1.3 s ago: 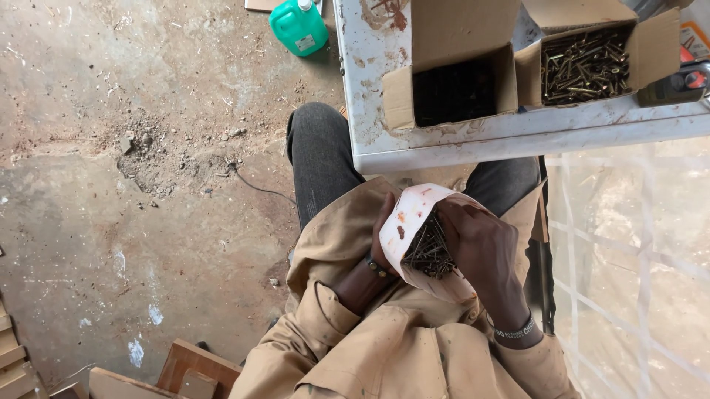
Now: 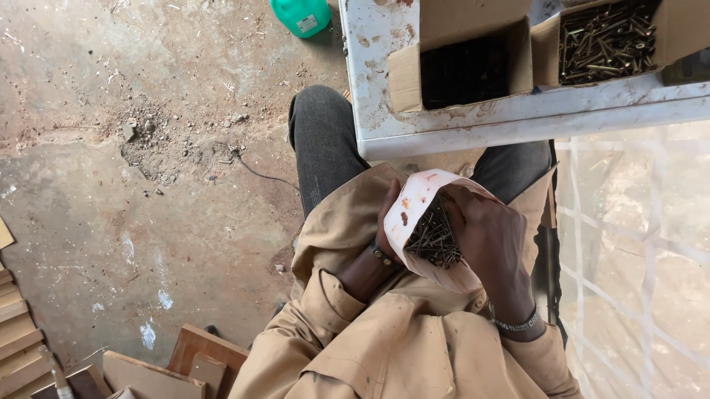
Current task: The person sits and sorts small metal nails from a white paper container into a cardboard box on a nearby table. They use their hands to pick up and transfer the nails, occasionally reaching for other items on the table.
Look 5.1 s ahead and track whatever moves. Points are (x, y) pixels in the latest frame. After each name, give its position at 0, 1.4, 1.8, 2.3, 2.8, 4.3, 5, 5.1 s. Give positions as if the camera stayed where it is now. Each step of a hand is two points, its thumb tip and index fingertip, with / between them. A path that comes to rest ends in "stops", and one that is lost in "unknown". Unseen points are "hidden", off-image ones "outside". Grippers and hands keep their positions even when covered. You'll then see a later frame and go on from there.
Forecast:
white container of nails: (435, 231) (443, 229) (436, 229) (435, 229) (437, 229) (501, 245) (458, 227) (454, 225)
left hand: (397, 181)/(438, 179) (397, 181)/(438, 178) (399, 181)/(442, 177) (399, 186)/(440, 179) (402, 188)/(443, 182) (423, 198)/(467, 209) (414, 182)/(468, 197) (414, 180)/(466, 195)
right hand: (445, 199)/(446, 190) (519, 256)/(512, 248) (456, 202)/(455, 196) (449, 203)/(439, 200) (451, 200)/(455, 192) (573, 217)/(560, 195) (544, 219)/(528, 199) (494, 239)/(481, 211)

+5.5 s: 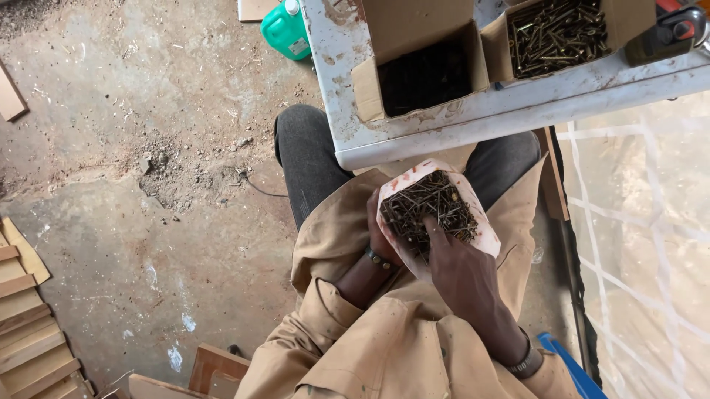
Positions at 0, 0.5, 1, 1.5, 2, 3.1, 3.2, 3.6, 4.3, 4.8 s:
small handful of brass screws: hidden hidden hidden (452, 240) hidden hidden hidden hidden (435, 213) hidden
left hand: (390, 182)/(440, 187) (387, 180)/(429, 181) (381, 179)/(417, 176) (384, 183)/(418, 178) (388, 179)/(418, 174) (385, 174)/(425, 175) stops
right hand: (438, 243)/(428, 213) (446, 245)/(437, 226) (445, 196)/(453, 190) (434, 243)/(435, 236) (463, 235)/(443, 242) (435, 216)/(431, 211) (427, 209)/(424, 202) (429, 209)/(429, 207) (420, 207)/(427, 205) (479, 206)/(467, 219)

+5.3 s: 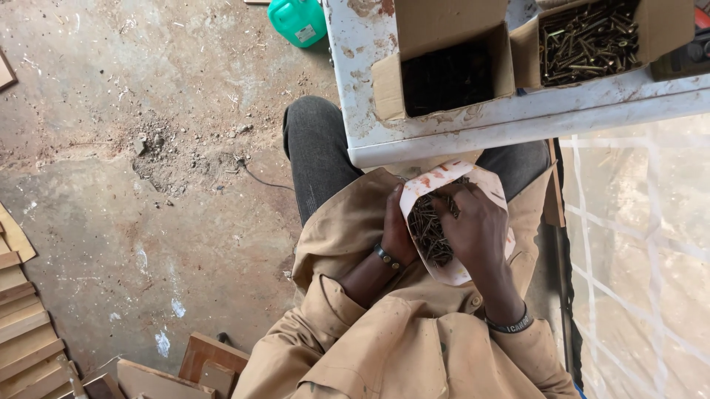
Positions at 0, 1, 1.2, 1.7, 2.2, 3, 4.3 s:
small handful of brass screws: hidden (461, 206) (467, 226) (467, 220) hidden hidden hidden
right hand: (438, 202)/(445, 195) (441, 201)/(442, 202) (490, 219)/(474, 219) (483, 209)/(470, 206) (600, 115)/(589, 113) (663, 13)/outside (593, 10)/outside

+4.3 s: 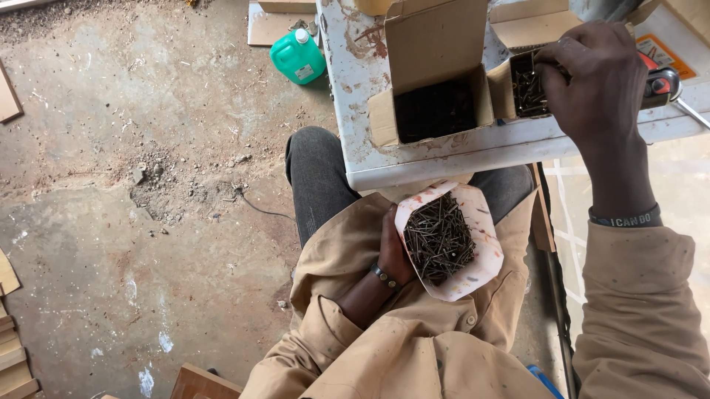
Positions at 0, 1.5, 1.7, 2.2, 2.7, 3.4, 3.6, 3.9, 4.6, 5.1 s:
small handful of brass screws: hidden hidden hidden hidden hidden (445, 252) (448, 248) (449, 228) hidden hidden
right hand: (547, 62)/(543, 53) (438, 237)/(441, 219) (428, 229)/(437, 205) (439, 243)/(444, 232) (450, 232)/(452, 225) (427, 246)/(437, 245) (458, 233)/(458, 229) (447, 234)/(442, 212) (443, 208)/(454, 220) (439, 207)/(453, 219)

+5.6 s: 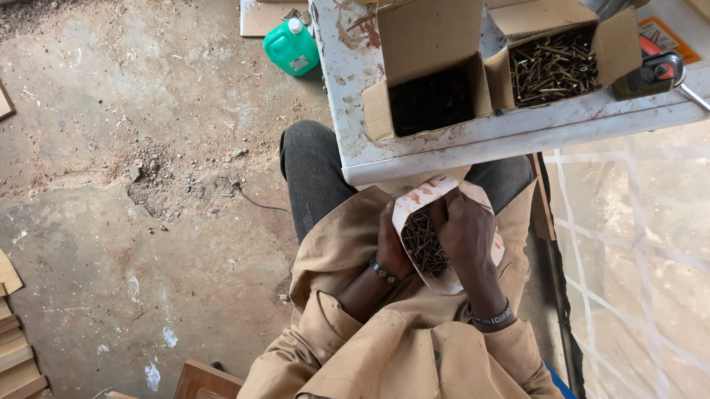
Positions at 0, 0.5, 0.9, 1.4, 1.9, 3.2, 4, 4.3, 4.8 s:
white container of nails: (443, 233) (439, 233) (438, 235) (447, 238) (458, 260) (460, 261) (461, 255) stops
small handful of brass screws: hidden (469, 239) (488, 241) (514, 242) (541, 244) hidden hidden (474, 271) hidden
left hand: (392, 188)/(426, 190) (385, 191)/(422, 189) (394, 195)/(417, 187) (406, 207)/(433, 193) (415, 211)/(445, 199) (426, 222)/(454, 214) stops
right hand: (441, 196)/(451, 206) (479, 239)/(464, 233) (507, 239)/(509, 232) (507, 243)/(501, 228) (516, 232)/(524, 226) (452, 256)/(460, 252) (446, 267)/(458, 258) (453, 276)/(455, 267) (487, 276)/(469, 284)

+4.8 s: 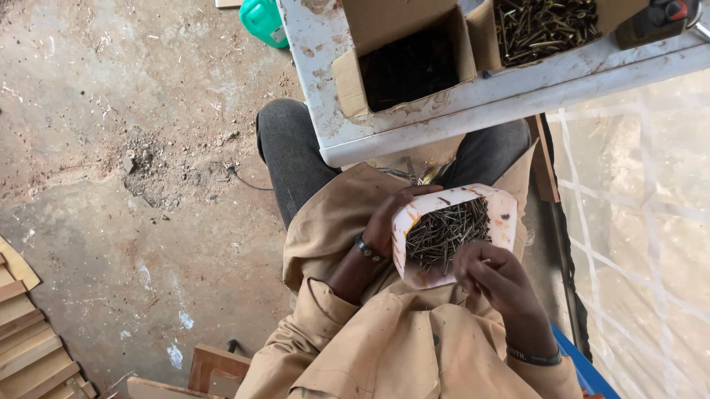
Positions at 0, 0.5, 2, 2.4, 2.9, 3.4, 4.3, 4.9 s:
right hand: (476, 256)/(459, 265) (466, 226)/(469, 224) (454, 207)/(463, 217) (438, 211)/(462, 229) (435, 216)/(461, 231) (436, 231)/(447, 228) (440, 240)/(445, 209) (516, 232)/(504, 230)

